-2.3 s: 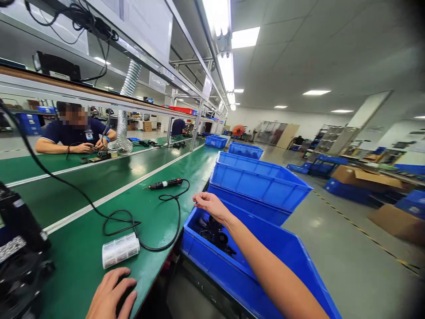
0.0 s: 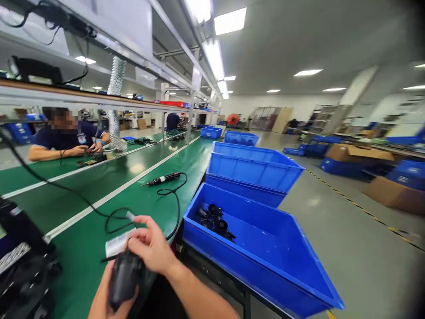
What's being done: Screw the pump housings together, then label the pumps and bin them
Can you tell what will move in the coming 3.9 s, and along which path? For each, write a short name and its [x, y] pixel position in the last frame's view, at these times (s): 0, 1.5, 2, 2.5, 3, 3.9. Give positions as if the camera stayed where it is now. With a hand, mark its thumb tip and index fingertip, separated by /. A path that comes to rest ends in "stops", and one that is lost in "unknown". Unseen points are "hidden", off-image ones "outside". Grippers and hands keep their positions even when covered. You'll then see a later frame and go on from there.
black pump housing: [124, 276] [128, 279] [128, 278] [159, 254] hidden hidden
roll of silver labels: [118, 245] [118, 245] [118, 245] [118, 245] [118, 245] [112, 279]
right hand: [127, 245]/[133, 224] [131, 274]/[139, 287] [134, 281]/[141, 284] [160, 253]/[154, 264] [196, 222]/[189, 226] [135, 269]/[135, 265]

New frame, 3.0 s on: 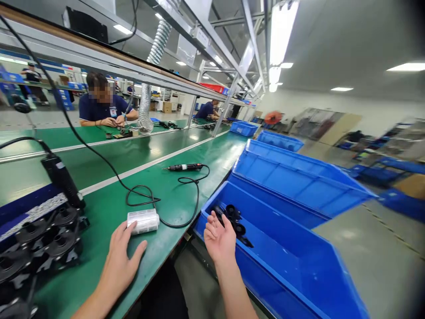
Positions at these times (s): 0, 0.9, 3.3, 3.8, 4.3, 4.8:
roll of silver labels: [143, 222] [132, 247] hidden [138, 245] [134, 247] [132, 256]
left hand: [142, 242]/[135, 225] [144, 249]/[136, 237] unknown
right hand: [218, 216]/[207, 218] [150, 242]/[148, 239] unknown

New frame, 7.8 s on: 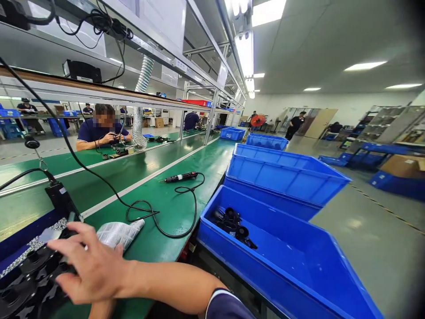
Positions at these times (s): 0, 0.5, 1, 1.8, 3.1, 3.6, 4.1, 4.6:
black pump housing: hidden hidden hidden [151, 268] [142, 262] [142, 263] [155, 257] [229, 224]
right hand: [59, 274]/[48, 243] [52, 295]/[17, 280] [60, 278]/[58, 234] [158, 235]/[167, 209] [154, 257]/[161, 215] [153, 261]/[159, 220] [151, 273]/[163, 226] [223, 224]/[248, 207]

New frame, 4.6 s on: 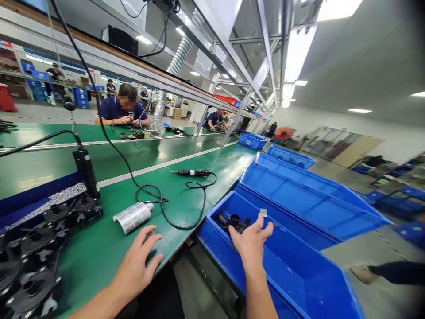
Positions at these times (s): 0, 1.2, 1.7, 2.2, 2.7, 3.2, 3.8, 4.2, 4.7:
black pump housing: [238, 227] [248, 206] hidden hidden hidden hidden hidden hidden hidden
black pump housing: hidden [150, 209] [151, 218] [153, 226] [154, 233] [156, 234] [156, 233] [156, 232] [194, 218]
left hand: [158, 251]/[162, 238] [160, 231]/[146, 209] unknown
right hand: [230, 225]/[262, 215] [154, 192]/[171, 167] [223, 210]/[232, 189] [258, 221]/[280, 208] [176, 231]/[183, 208] [169, 230]/[176, 213] [167, 229]/[177, 212] [166, 233]/[183, 212] [187, 222]/[210, 204]

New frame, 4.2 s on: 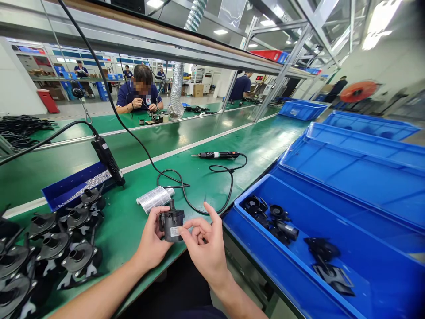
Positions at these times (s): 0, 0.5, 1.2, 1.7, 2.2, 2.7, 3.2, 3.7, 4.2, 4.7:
black pump housing: [172, 224] [217, 209] hidden hidden hidden hidden hidden hidden hidden hidden
black pump housing: hidden hidden hidden hidden [182, 220] [184, 232] [175, 227] [176, 230] stops
left hand: [181, 232]/[169, 211] [185, 237]/[181, 213] [181, 233]/[180, 221] unknown
right hand: [182, 226]/[202, 203] [207, 213]/[237, 194] [163, 228]/[167, 196] unknown

